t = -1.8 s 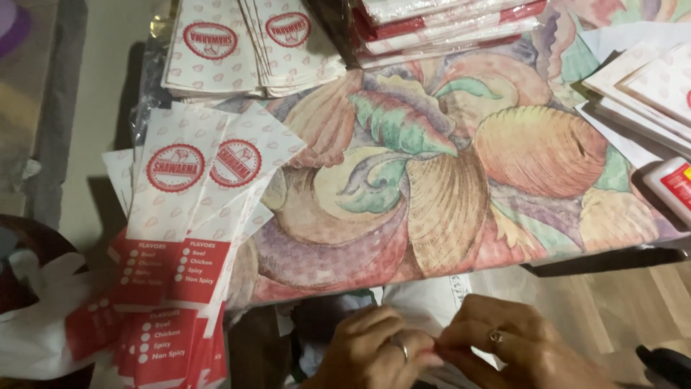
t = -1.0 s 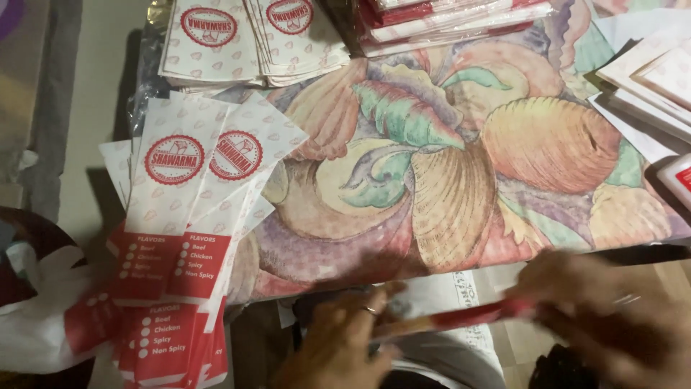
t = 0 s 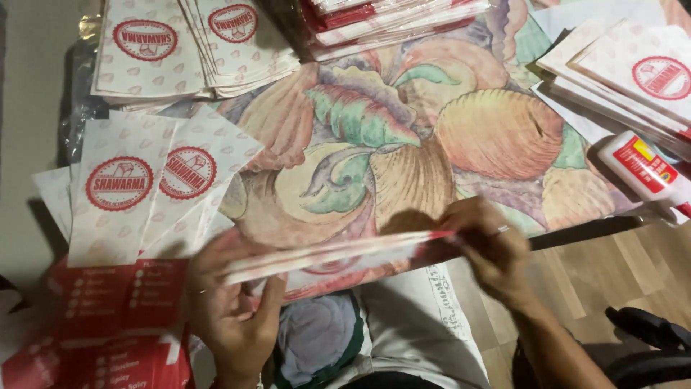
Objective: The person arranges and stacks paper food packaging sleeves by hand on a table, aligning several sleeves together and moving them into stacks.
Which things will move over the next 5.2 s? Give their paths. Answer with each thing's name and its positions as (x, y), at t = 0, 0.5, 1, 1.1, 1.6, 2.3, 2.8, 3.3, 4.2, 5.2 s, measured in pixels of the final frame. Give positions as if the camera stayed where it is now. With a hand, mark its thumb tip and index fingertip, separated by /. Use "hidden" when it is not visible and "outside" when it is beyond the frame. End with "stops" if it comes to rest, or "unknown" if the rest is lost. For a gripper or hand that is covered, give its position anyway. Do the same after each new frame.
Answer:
bundle of shawarma sleeves: (340, 257) (578, 143) outside outside (690, 100) (669, 85) stops
red and white shawarma sleeve: (181, 200) (181, 200) (181, 200) (181, 200) (181, 200) (181, 200) (181, 200) (272, 156) (357, 170) (375, 168)
red and white shawarma sleeve: (110, 221) (110, 221) (110, 221) (110, 221) (110, 221) (110, 221) (110, 221) (257, 195) (245, 184) (245, 184)
left hand: (278, 267)/(231, 233) (241, 275)/(227, 259) (453, 206)/(458, 182) (499, 211)/(497, 184) (546, 229)/(555, 174) (534, 255)/(532, 222) (119, 272)/(85, 242) (273, 261)/(238, 215) (357, 264)/(346, 232) (399, 256)/(395, 259)

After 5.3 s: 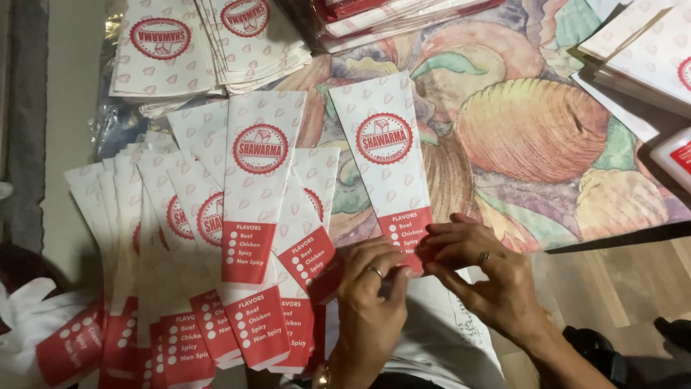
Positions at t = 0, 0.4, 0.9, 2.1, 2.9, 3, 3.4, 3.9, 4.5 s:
red and white shawarma sleeve: (390, 170) (392, 168) (398, 168) (578, 120) (578, 120) (578, 120) (578, 120) (584, 120) (606, 123)
red and white shawarma sleeve: (292, 227) (292, 227) (292, 227) (437, 158) (433, 155) (434, 156) (438, 156) (473, 150) (545, 134)
left hand: (409, 264)/(407, 260) (403, 263)/(406, 255) (379, 262)/(393, 249) (451, 273)/(447, 260) (441, 252)/(444, 251) (439, 254)/(442, 252) (433, 258)/(444, 248) (478, 246)/(484, 214) (544, 230)/(557, 195)
right hand: (426, 271)/(433, 266) (416, 275)/(421, 246) (420, 262)/(412, 230) (464, 282)/(461, 253) (464, 254)/(469, 254) (465, 253)/(469, 253) (453, 260)/(463, 246) (596, 213)/(603, 196) (611, 217)/(621, 197)

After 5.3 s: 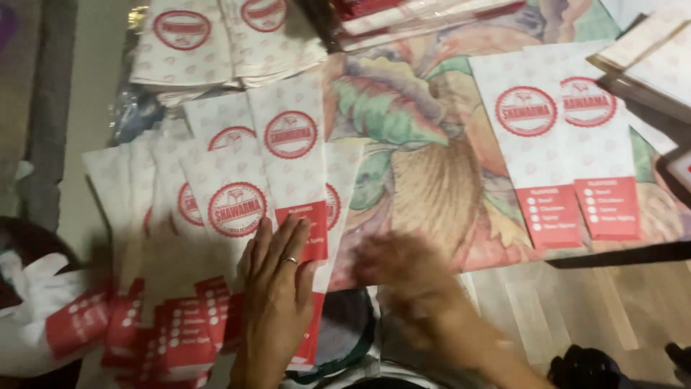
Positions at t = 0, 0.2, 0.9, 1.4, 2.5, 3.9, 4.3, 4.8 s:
red and white shawarma sleeve: (333, 227) (314, 240) (397, 185) (397, 170) (396, 171) (476, 152) stops
red and white shawarma sleeve: hidden hidden (289, 253) (289, 253) (289, 253) (302, 245) (371, 196) (379, 183)
red and white shawarma sleeve: (295, 170) (276, 174) (241, 179) stops
red and white shawarma sleeve: (246, 240) (221, 245) (178, 264) stops
left hand: (311, 263)/(304, 224) (287, 269)/(271, 224) (386, 295)/(384, 276) (412, 284)/(411, 254) (398, 264)/(396, 240) (311, 275)/(338, 228) (392, 233)/(390, 170) (392, 292)/(386, 275)
right hand: (391, 307)/(388, 261) (317, 330)/(308, 283) (392, 311)/(388, 283) (421, 287)/(417, 265) (425, 269)/(423, 266) (543, 245)/(549, 231) (463, 249)/(464, 229) (391, 306)/(393, 271)

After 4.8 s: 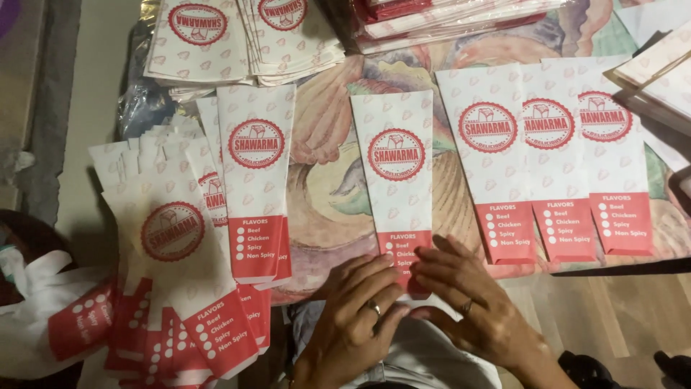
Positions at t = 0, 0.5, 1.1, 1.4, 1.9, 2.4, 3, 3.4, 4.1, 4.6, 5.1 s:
red and white shawarma sleeve: (401, 189) (399, 178) (400, 179) (401, 179) (432, 172) (447, 172) stops
red and white shawarma sleeve: (257, 180) (257, 180) (257, 180) (257, 180) (257, 180) (257, 180) (283, 186) (352, 186) (364, 187) stops
left hand: (411, 300)/(405, 283) (409, 285)/(404, 275) (404, 271)/(405, 265) (392, 274)/(405, 260) (435, 267)/(446, 242) (452, 267)/(457, 231) (304, 268)/(312, 215) (364, 267)/(368, 228) (372, 291)/(364, 284) (365, 278)/(366, 279) (367, 280)/(376, 257)
right hand: (408, 314)/(413, 279) (418, 292)/(416, 276) (420, 278)/(425, 281) (430, 278)/(427, 277) (511, 262)/(513, 243) (514, 264)/(520, 244) (484, 269)/(488, 244) (390, 306)/(385, 275) (389, 298)/(384, 286) (385, 288)/(390, 283) (429, 279)/(422, 260)

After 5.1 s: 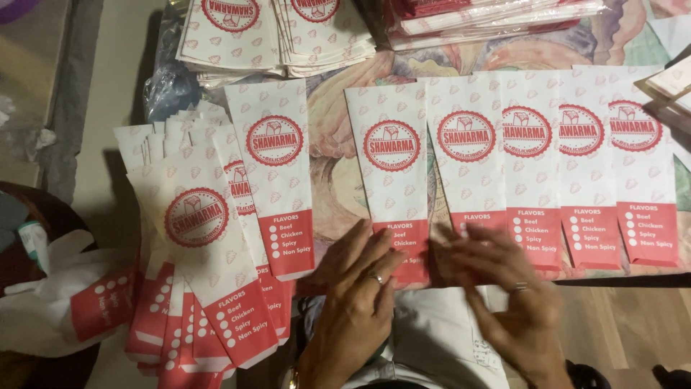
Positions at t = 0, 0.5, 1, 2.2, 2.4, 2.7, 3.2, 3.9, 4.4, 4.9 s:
red and white shawarma sleeve: (396, 182) (424, 175) (422, 177) (426, 181) stops
red and white shawarma sleeve: (280, 176) (280, 176) (280, 176) (374, 179) (372, 180) (370, 182) (369, 188) (366, 189) hidden hidden
red and white shawarma sleeve: (212, 251) (212, 251) (212, 251) (212, 251) (212, 251) (212, 251) (212, 251) (212, 251) (383, 183) (382, 187)
red and white shawarma sleeve: hidden hidden hidden (286, 220) (286, 220) (286, 220) (286, 220) (286, 220) (319, 189) (289, 194)
red and white shawarma sleeve: hidden hidden hidden (255, 223) (255, 223) (255, 223) (255, 223) (255, 223) (282, 221) (245, 222)
left hand: (393, 275)/(404, 252) (426, 272)/(437, 241) (431, 275)/(430, 238) (403, 248)/(399, 211) (382, 258)/(384, 234) (379, 287)/(380, 268) (374, 285)/(370, 279) (315, 275)/(321, 241) (354, 260)/(356, 198) (304, 254)/(307, 197)
right hand: (458, 277)/(452, 257) (483, 272)/(485, 246) (475, 275)/(478, 247) (434, 280)/(425, 256) (435, 283)/(430, 259) (390, 297)/(385, 274) (387, 294)/(384, 284) (394, 286)/(383, 275) (396, 283)/(378, 269) (395, 288)/(377, 273)

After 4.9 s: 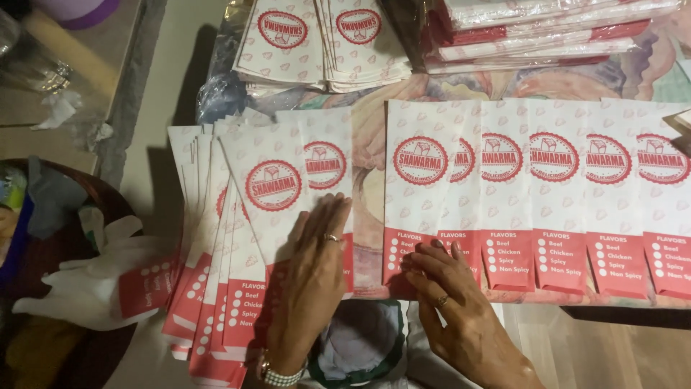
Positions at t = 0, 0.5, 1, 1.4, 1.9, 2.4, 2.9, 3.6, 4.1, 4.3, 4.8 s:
red and white shawarma sleeve: (326, 197) (356, 195) (352, 196) (350, 196) (357, 194) (356, 196) stops
red and white shawarma sleeve: (284, 219) (299, 216) (279, 217) (257, 220) (257, 220) (257, 220) (257, 220) (257, 220) (257, 220) (257, 220) (221, 222)
left hand: (332, 256)/(343, 201) (371, 249)/(380, 198) (320, 253)/(316, 203) (335, 275)/(350, 239) (349, 275)/(351, 250) (352, 294)/(349, 281) (348, 281)/(348, 277) (353, 278)/(353, 270) (360, 280)/(360, 258) (335, 270)/(325, 247) (276, 264)/(250, 233)
right hand: (421, 295)/(406, 277) (422, 290)/(401, 275) (420, 287)/(404, 272) (420, 289)/(406, 271) (418, 290)/(408, 269) (360, 299)/(357, 284) (365, 285)/(368, 292) (402, 288)/(396, 271) (408, 290)/(406, 269) (406, 293)/(407, 268) (356, 294)/(348, 278)

